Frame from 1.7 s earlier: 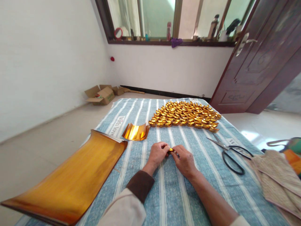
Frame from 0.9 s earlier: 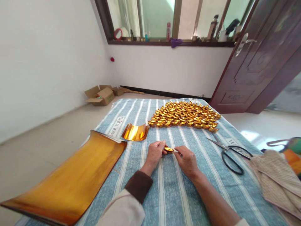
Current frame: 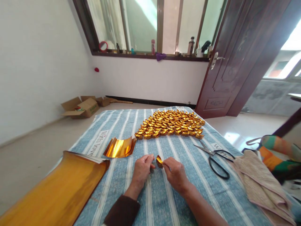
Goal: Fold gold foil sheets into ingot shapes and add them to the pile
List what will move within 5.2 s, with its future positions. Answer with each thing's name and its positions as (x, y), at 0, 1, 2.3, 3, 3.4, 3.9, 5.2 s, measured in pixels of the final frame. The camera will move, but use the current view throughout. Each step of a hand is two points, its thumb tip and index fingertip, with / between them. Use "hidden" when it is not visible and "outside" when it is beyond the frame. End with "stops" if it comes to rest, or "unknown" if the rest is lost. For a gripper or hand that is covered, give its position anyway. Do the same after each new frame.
folded gold foil ingot: (159, 161) (201, 120) (200, 122) hidden hidden hidden hidden
small gold foil sheet: (119, 148) (119, 148) (119, 148) (119, 148) (121, 151) (123, 155) (149, 160)
left hand: (153, 154)/(155, 159) (154, 157)/(153, 161) (155, 160)/(157, 163) (137, 159)/(140, 152) (141, 163)/(139, 152) (143, 168)/(139, 157) (137, 162)/(140, 159)
right hand: (165, 163)/(163, 170) (207, 125)/(205, 127) unknown

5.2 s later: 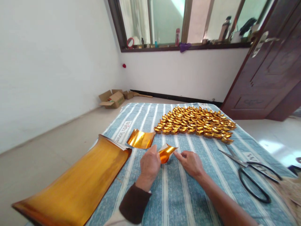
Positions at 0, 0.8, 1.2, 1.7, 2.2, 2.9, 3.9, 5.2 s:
small gold foil sheet: (166, 153) (169, 154) (172, 151) (176, 152) (178, 160) (177, 159) (175, 157) (174, 158)
left hand: (156, 153)/(158, 151) (156, 151)/(160, 151) (158, 150)/(161, 150) (164, 158)/(167, 153) (166, 169)/(168, 168) (168, 160)/(169, 167) (181, 170)/(184, 168) (192, 182)/(183, 162)
right hand: (175, 152)/(180, 162) (181, 154)/(180, 158) (183, 150)/(185, 151) (191, 151)/(190, 151) (196, 160)/(188, 160) (187, 160)/(185, 160) (184, 155)/(188, 160) (184, 153)/(185, 153)

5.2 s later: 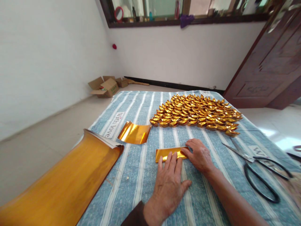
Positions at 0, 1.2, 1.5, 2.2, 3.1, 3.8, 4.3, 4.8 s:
right hand: (183, 148)/(185, 148) (183, 148)/(184, 150) (183, 148)/(184, 150) (183, 148)/(183, 150) (179, 150)/(174, 149) stops

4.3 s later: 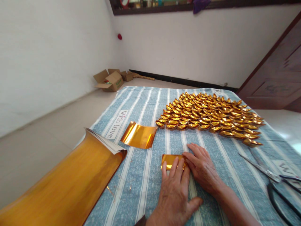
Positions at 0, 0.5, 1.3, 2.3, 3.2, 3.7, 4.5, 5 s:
small gold foil sheet: (176, 161) (176, 161) (180, 162) (182, 160) (182, 161) (183, 161) (183, 160) (185, 162)
left hand: (204, 201)/(191, 165) (203, 202)/(190, 165) (177, 165)/(183, 161) (179, 166)/(183, 162) (178, 166)/(183, 163) stops
right hand: (188, 158)/(182, 156) (188, 161)/(183, 155) (187, 160)/(183, 155) (183, 164)/(182, 156) (184, 163)/(182, 154) (185, 164)/(183, 154) (199, 165)/(193, 151) (207, 160)/(201, 154)

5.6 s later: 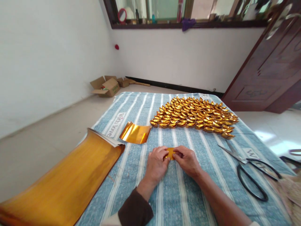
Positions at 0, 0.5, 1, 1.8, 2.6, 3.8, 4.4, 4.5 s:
left hand: (169, 157)/(172, 155) (163, 157)/(169, 156) (157, 160)/(164, 155) (162, 155)/(168, 152) (170, 167)/(173, 157) (171, 158)/(173, 158) (166, 158)/(170, 159) (165, 158)/(170, 159)
right hand: (175, 155)/(173, 154) (176, 155)/(173, 155) (176, 155)/(173, 155) (175, 154)/(173, 156) (177, 153)/(175, 158) (175, 157)/(175, 148) (183, 156)/(183, 144) (185, 156)/(184, 144)

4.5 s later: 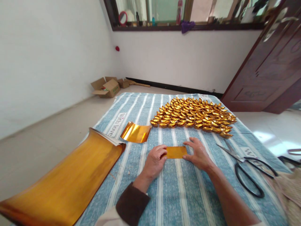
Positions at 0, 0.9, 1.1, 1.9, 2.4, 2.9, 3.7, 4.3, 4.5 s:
left hand: (165, 157)/(169, 157) (167, 166)/(169, 161) (170, 165)/(170, 160) (165, 164)/(169, 161) (166, 160)/(168, 163) (163, 158)/(163, 161) (164, 157)/(164, 158) (178, 179)/(175, 161) (178, 179)/(174, 161)
right hand: (184, 155)/(183, 144) (185, 147)/(182, 147) (171, 161)/(170, 162) (171, 160)/(172, 164) (171, 159)/(172, 163) (172, 157)/(173, 162) (172, 155)/(173, 160) stops

